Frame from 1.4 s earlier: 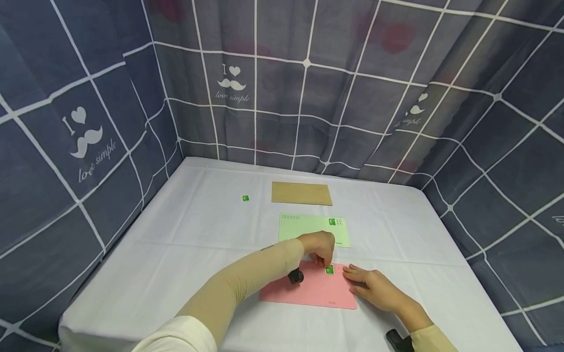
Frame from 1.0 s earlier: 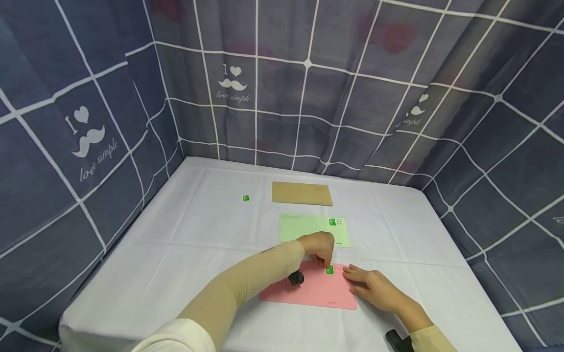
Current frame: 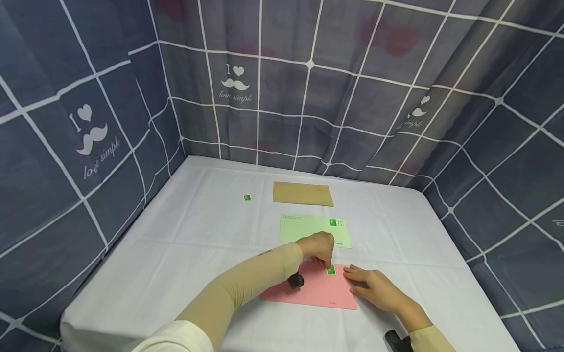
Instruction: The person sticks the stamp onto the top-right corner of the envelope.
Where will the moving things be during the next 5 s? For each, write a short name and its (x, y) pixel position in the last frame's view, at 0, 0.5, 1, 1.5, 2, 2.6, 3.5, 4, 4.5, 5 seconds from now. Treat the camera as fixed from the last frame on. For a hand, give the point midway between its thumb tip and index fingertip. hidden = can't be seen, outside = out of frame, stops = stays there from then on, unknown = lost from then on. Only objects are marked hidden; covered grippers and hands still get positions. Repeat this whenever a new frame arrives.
left hand: (328, 268) (328, 268) (328, 268) (327, 268) (329, 267) (328, 262) (325, 251) (318, 243) (313, 239) (302, 235)
right hand: (345, 284) (345, 284) (344, 284) (345, 283) (345, 282) (346, 279) (347, 270) (345, 263) (346, 257) (341, 247)

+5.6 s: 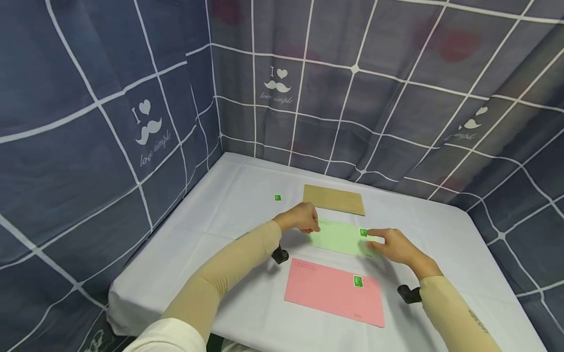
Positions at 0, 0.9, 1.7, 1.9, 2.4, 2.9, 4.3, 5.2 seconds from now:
brown paper envelope: (333, 199) (333, 199) (333, 199) (333, 199) (331, 200) (332, 200) (336, 211) (338, 214)
left hand: (316, 233) (290, 221) (278, 218) (278, 218) (276, 219) (277, 220) (285, 219) (289, 219)
right hand: (366, 240) (360, 221) (356, 219) (356, 218) (355, 218) (356, 219) (361, 227) (363, 230)

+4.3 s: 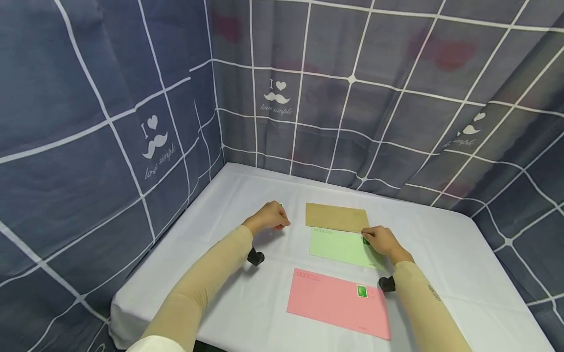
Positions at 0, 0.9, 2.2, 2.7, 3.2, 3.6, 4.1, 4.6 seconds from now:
left hand: (286, 226) (290, 227) (286, 220) (276, 214) (272, 205) (273, 202) (275, 207) (276, 207)

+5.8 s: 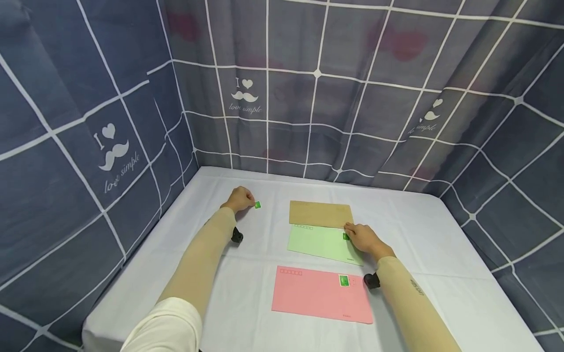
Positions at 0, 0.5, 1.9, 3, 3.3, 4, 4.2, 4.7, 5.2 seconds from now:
green postage stamp: (257, 205) (258, 206) (271, 203) (283, 198) (285, 199) (296, 203) (299, 202) (306, 203) (313, 206)
left hand: (251, 205) (251, 206) (265, 202) (277, 197) (280, 198) (290, 201) (293, 200) (301, 202) (308, 204)

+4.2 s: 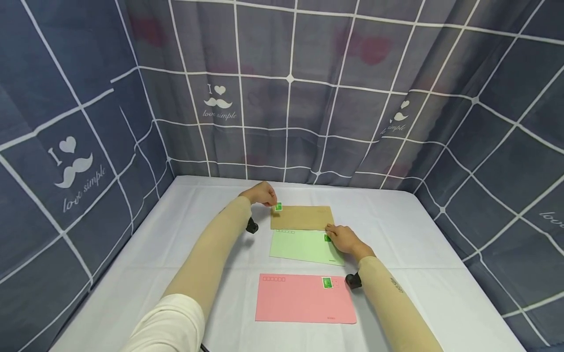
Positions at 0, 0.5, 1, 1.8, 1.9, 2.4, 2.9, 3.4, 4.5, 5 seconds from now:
green postage stamp: (279, 206) (286, 207) (293, 209) (303, 209) (305, 210) (310, 208) (316, 211) (320, 210) stops
left hand: (273, 205) (281, 206) (288, 208) (298, 208) (299, 207) (305, 207) (309, 208) (313, 208) stops

